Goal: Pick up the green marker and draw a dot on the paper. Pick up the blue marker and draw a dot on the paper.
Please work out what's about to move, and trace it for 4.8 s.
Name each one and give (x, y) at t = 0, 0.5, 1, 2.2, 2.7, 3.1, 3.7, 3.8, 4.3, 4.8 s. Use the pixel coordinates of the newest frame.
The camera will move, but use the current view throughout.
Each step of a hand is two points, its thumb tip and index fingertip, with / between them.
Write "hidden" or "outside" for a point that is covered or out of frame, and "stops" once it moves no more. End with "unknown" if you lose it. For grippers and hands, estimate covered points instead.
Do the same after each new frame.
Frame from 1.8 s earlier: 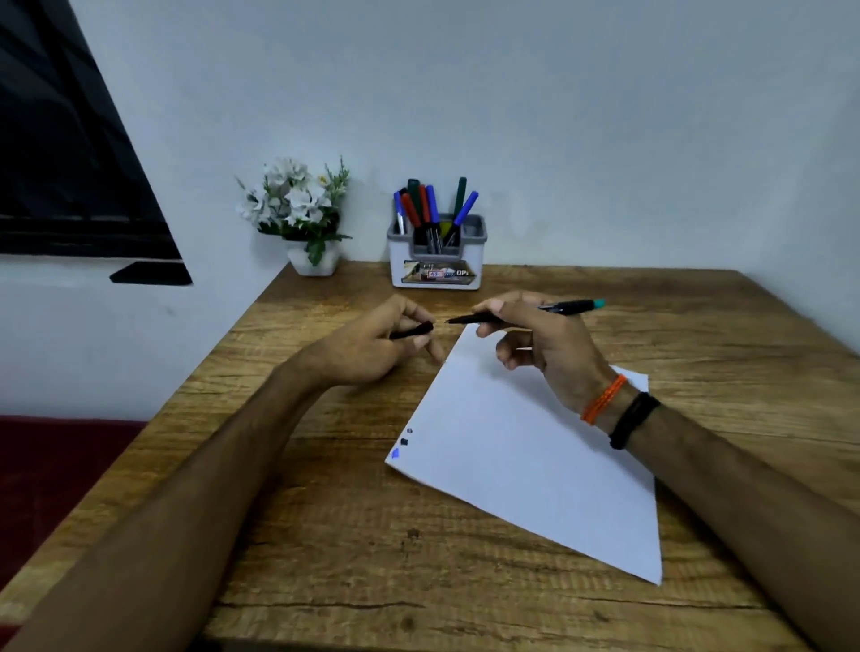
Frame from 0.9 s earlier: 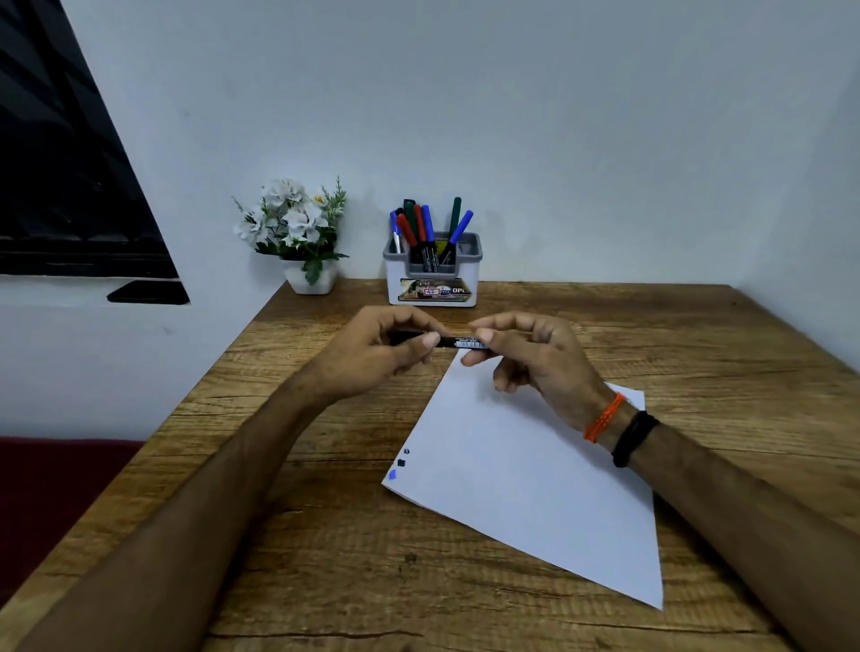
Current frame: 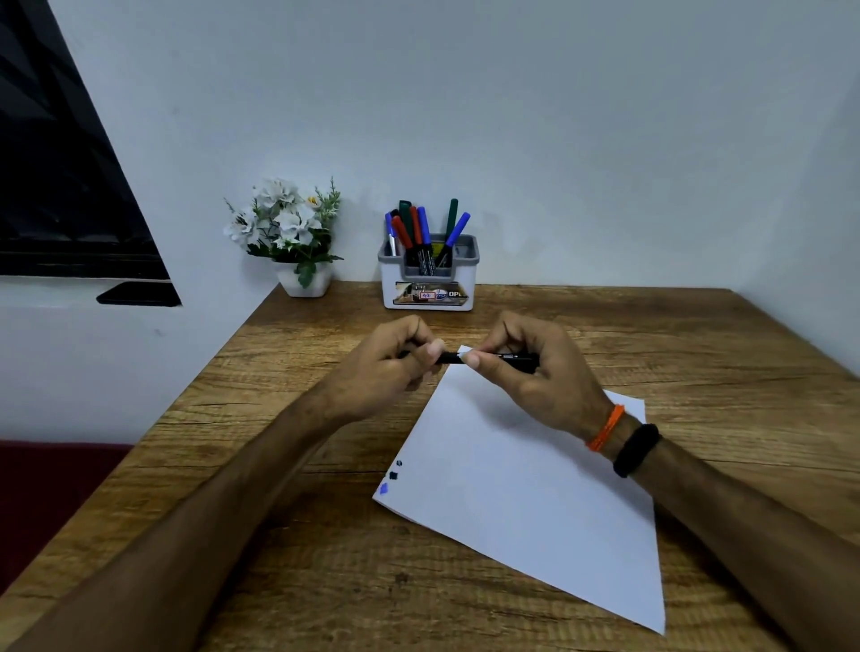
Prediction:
black marker: (492, 359) (446, 340) (459, 331) (457, 237) stops
black marker cap: (419, 354) (419, 299) (454, 282) (456, 218) (454, 227) stops
blue marker: (451, 239) (451, 239) (451, 239) (451, 239) (451, 239) (452, 218) (455, 285) (463, 326) (483, 368) (486, 334)
blue marker cap: (458, 227) (458, 227) (458, 227) (458, 227) (464, 219) (463, 194) (443, 235) (437, 284) (433, 335) (428, 342)
left hand: (438, 343)/(436, 358) (437, 320)/(404, 287) (452, 324)/(421, 291) (430, 342)/(408, 322) (431, 343)/(409, 323) (431, 344)/(409, 322) (430, 345)/(406, 327) (430, 344)/(409, 335) (432, 344)/(433, 332) (444, 353)/(439, 340)
right hand: (466, 354)/(485, 363) (446, 366)/(449, 275) (449, 356)/(455, 246) (472, 248)/(470, 246) (466, 223)/(478, 217) (464, 189)/(468, 190) (447, 219)/(434, 235) (439, 268)/(428, 286) (448, 342)/(451, 357) (459, 332)/(456, 338)

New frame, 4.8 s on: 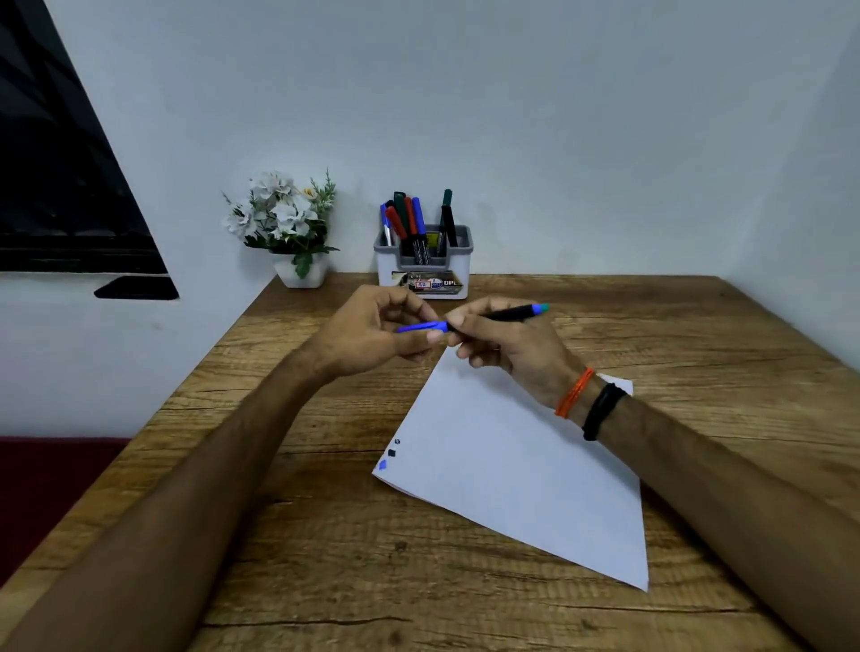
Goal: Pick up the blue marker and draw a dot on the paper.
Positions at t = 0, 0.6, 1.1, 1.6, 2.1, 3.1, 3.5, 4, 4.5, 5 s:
blue marker: (478, 319) (488, 333) (480, 329) (472, 373) (467, 385) (466, 386) (465, 386) (467, 384) (479, 366) (516, 315)
blue marker cap: (422, 327) (418, 349) (396, 348) (379, 361) (378, 358) (382, 355) (380, 356) (379, 355) (380, 355) (401, 326)
left hand: (438, 338)/(434, 326) (456, 347)/(454, 361) (457, 365)/(448, 343) (417, 384)/(421, 340) (420, 393)/(422, 344) (426, 395)/(426, 343) (424, 395)/(425, 345) (425, 397)/(424, 346) (418, 398)/(423, 348) (421, 335)/(432, 328)
right hand: (452, 317)/(449, 322) (445, 330)/(465, 348) (463, 320)/(458, 322) (422, 391)/(408, 397) (418, 412)/(410, 417) (418, 416)/(409, 420) (417, 418)/(408, 422) (420, 416)/(409, 420) (424, 389)/(413, 395) (469, 309)/(461, 317)

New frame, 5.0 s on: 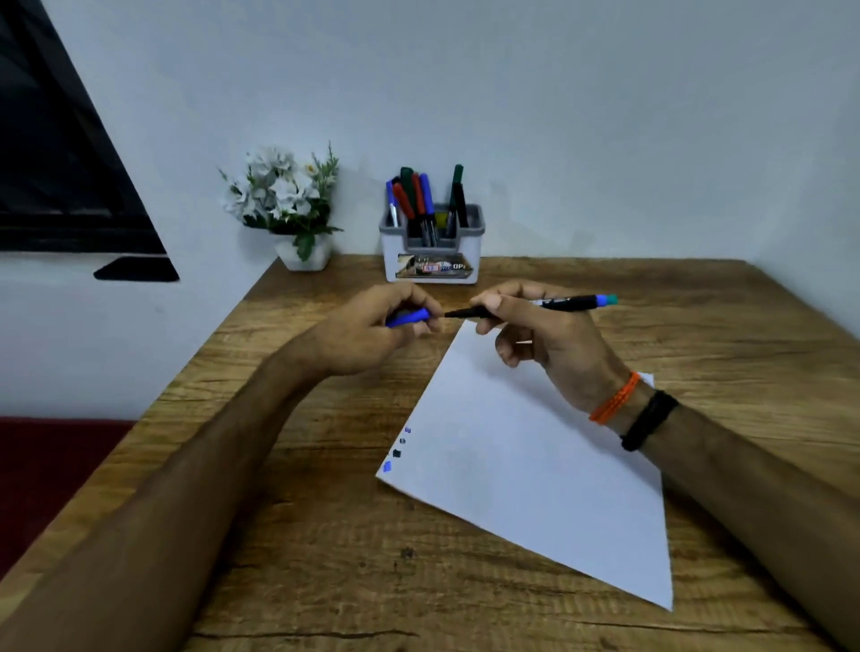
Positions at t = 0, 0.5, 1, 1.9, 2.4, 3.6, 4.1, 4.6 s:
blue marker: (535, 307) (529, 304) (498, 315) (513, 326) (461, 314) (464, 191) (480, 170) (474, 209)
blue marker cap: (408, 317) (426, 311) (425, 317) (452, 314) (447, 254) (471, 145) (491, 125) (474, 194)
left hand: (429, 325)/(441, 317) (441, 314)/(451, 307) (447, 315)/(451, 311) (472, 290)/(455, 315) (466, 271)/(417, 235) (430, 318)/(402, 298) stops
right hand: (483, 298)/(473, 307) (523, 299)/(483, 298) (501, 300)/(481, 303) (483, 319)/(498, 330) (441, 338)/(453, 214) (447, 185)/(475, 112) (466, 163)/(494, 100) (472, 192)/(479, 166)

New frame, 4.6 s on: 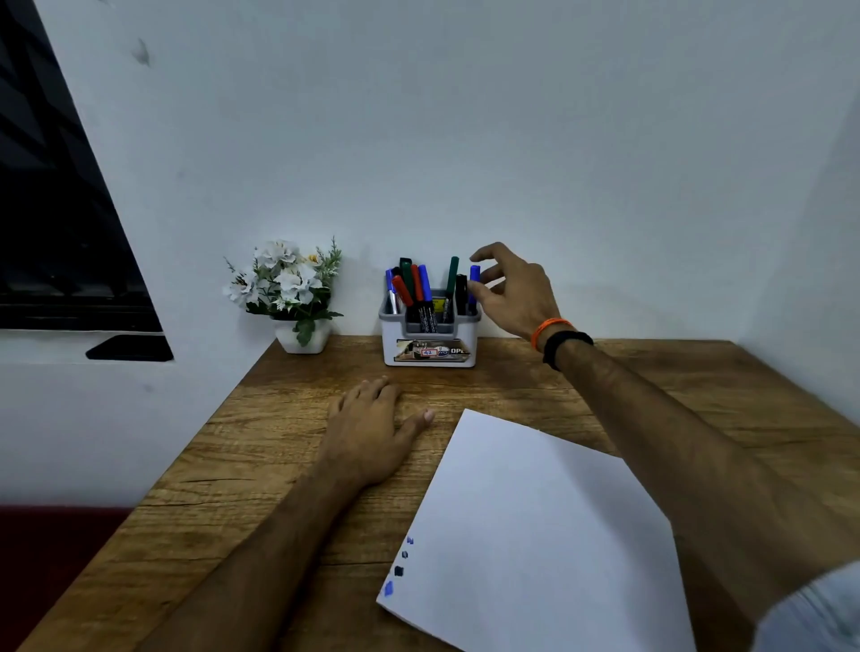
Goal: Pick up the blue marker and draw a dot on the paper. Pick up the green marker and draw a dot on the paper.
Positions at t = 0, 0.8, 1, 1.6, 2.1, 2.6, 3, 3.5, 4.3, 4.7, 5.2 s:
green marker: (450, 288) (450, 283) (447, 245) (499, 396) (508, 456) (506, 405) (515, 422) (513, 428) (494, 460) (487, 475) (483, 478)
green marker cap: (453, 270) (453, 263) (458, 215) (464, 336) (459, 416) (456, 410) (436, 436) (429, 438) (394, 446) stops
left hand: (429, 406)/(401, 382) (430, 405)/(402, 381) (430, 405)/(402, 381) (430, 405)/(403, 390) (451, 391)/(460, 393) (449, 412)/(451, 406) (474, 433)/(472, 447) (477, 432)/(482, 444) (430, 469)/(433, 430) (432, 478)/(431, 431) (438, 478)/(434, 431)
right hand: (469, 283)/(475, 259) (435, 269)/(460, 273) (443, 218)/(463, 231) (453, 323)/(439, 347) (459, 403)/(458, 414) (473, 398)/(471, 397) (465, 409)/(474, 428) (464, 414)/(483, 434) (455, 470)/(425, 478) (430, 509)/(427, 513) (425, 512)/(426, 517)

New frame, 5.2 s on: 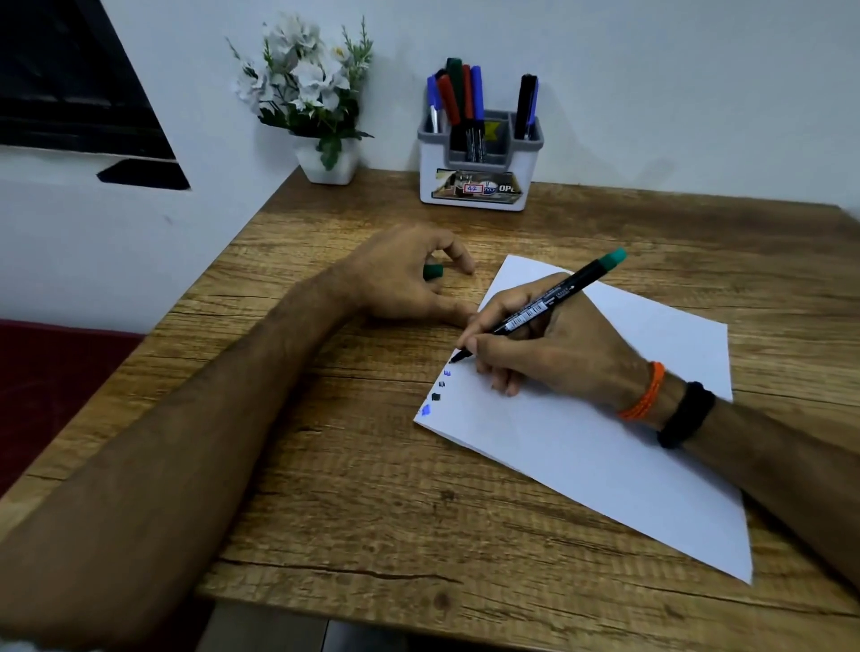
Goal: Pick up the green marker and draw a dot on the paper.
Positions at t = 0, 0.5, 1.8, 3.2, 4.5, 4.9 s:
green marker: (540, 304) (539, 306) (550, 296) (569, 233) (538, 237) (551, 226)
green marker cap: (433, 272) (434, 271) (433, 271) (478, 235) (488, 198) (538, 157)
left hand: (479, 312)/(477, 267) (479, 317)/(477, 270) (478, 319)/(478, 270) (496, 234)/(501, 235) (508, 210)/(473, 163) (550, 199)/(496, 135)
right hand: (466, 340)/(465, 345) (464, 341)/(464, 344) (477, 330)/(469, 335) (551, 228)/(543, 231) (527, 250)/(536, 230) (519, 250)/(547, 94)

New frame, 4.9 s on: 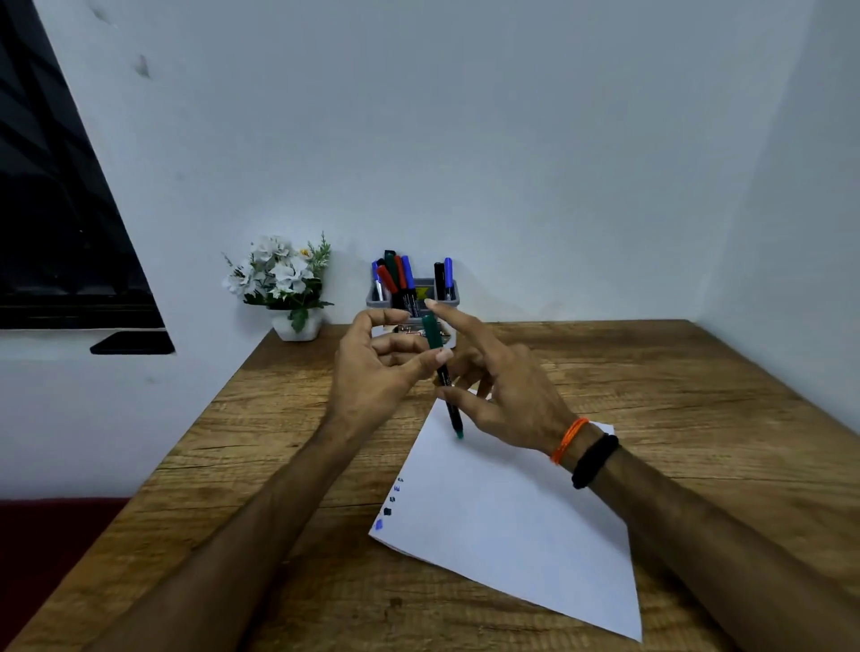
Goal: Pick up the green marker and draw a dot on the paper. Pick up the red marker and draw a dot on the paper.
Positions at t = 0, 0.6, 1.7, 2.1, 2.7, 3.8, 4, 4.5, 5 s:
green marker: (445, 376) (457, 268) (450, 282) stops
green marker cap: (433, 332) (460, 234) (450, 269) stops
red marker: (392, 288) (392, 288) (392, 288) (390, 287) (390, 256) (455, 359) (471, 371) (480, 385) (482, 384)
left hand: (447, 356)/(410, 315) (412, 384)/(395, 364) (411, 382)/(394, 363) (410, 382)/(393, 363) (411, 382)/(393, 362) (404, 349)/(401, 361) (430, 366)/(426, 378) (455, 402)/(453, 411) (466, 401)/(465, 414)
right hand: (436, 389)/(433, 296) (447, 283)/(462, 206) (449, 260)/(444, 237) (382, 275)/(388, 265) (386, 220)/(396, 218) (457, 363)/(456, 357) (451, 370)/(449, 375) (443, 387)/(460, 398) (449, 383)/(467, 397)

